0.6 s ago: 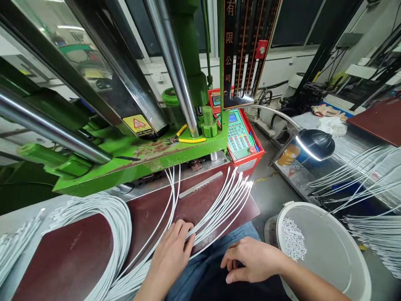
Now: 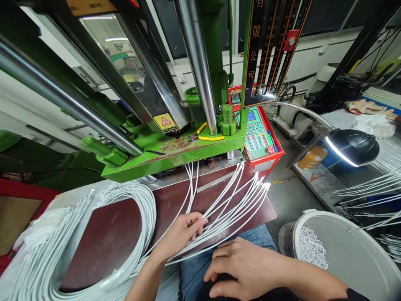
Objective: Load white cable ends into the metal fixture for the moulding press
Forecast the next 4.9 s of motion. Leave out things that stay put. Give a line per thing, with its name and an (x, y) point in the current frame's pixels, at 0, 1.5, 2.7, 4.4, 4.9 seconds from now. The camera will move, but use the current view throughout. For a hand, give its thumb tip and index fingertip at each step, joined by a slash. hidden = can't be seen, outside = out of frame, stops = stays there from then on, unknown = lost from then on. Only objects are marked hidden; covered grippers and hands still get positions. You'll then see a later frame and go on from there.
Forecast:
flat metal fixture bar: (214, 182) (214, 182) (214, 182) (211, 190) (217, 196)
bunch of four white cables: (218, 202) (240, 221) (237, 236) (217, 216) (217, 222)
left hand: (206, 219)/(204, 231) (245, 231)/(251, 241) (236, 220)/(242, 229) (229, 215)/(232, 226) unknown
right hand: outside/(205, 287) (227, 209)/(215, 225) (216, 213)/(211, 209) (217, 197)/(210, 190) unknown

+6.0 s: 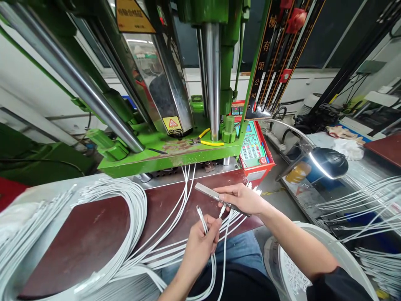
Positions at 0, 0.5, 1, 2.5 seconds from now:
bunch of four white cables: (209, 232) (213, 227) (213, 227) (218, 228)
left hand: (221, 219)/(216, 231) (217, 215)/(218, 220) (213, 217)/(214, 222) (207, 215)/(213, 217)

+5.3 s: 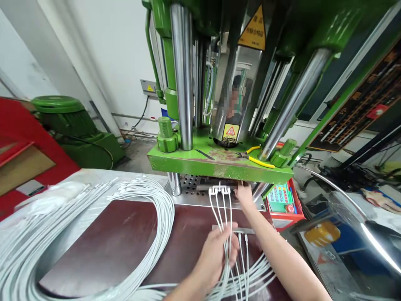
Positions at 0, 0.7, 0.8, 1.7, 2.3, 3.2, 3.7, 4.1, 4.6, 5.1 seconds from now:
flat metal fixture bar: hidden (242, 261) (244, 263) (228, 256) (233, 260) (258, 270) (251, 255) (268, 261) (255, 240) (241, 201)
bunch of four white cables: (224, 220) outside outside outside outside outside outside outside (257, 283) outside
white plastic moulding runner: (219, 190) (244, 277) (246, 280) (238, 268) (246, 278) outside hidden hidden hidden hidden
left hand: (232, 223)/(236, 225) (213, 248)/(223, 255) (217, 250)/(226, 255) (219, 241)/(227, 248) (229, 246)/(236, 255) (239, 244)/(244, 255) (232, 239)/(239, 245) (252, 243)/(257, 250) (259, 258)/(260, 251) outside/(268, 277)
right hand: (236, 175)/(232, 179) (279, 232)/(257, 234) (279, 233)/(258, 233) (262, 266)/(249, 248) (248, 280)/(240, 263) outside outside outside/(332, 291) (266, 246)/(258, 240) (242, 206)/(241, 203)

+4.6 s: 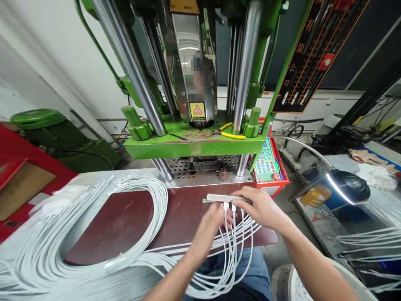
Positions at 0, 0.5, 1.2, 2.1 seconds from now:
flat metal fixture bar: (227, 198) (222, 173) (209, 186) (211, 185)
bunch of four white cables: (232, 229) (237, 244) (240, 209) (123, 183)
left hand: (227, 209)/(234, 207) (225, 242)/(239, 222) (216, 206)/(230, 192) unknown
right hand: (235, 200)/(231, 198) (221, 177)/(223, 176) (213, 189)/(217, 185) (219, 184)/(219, 182)

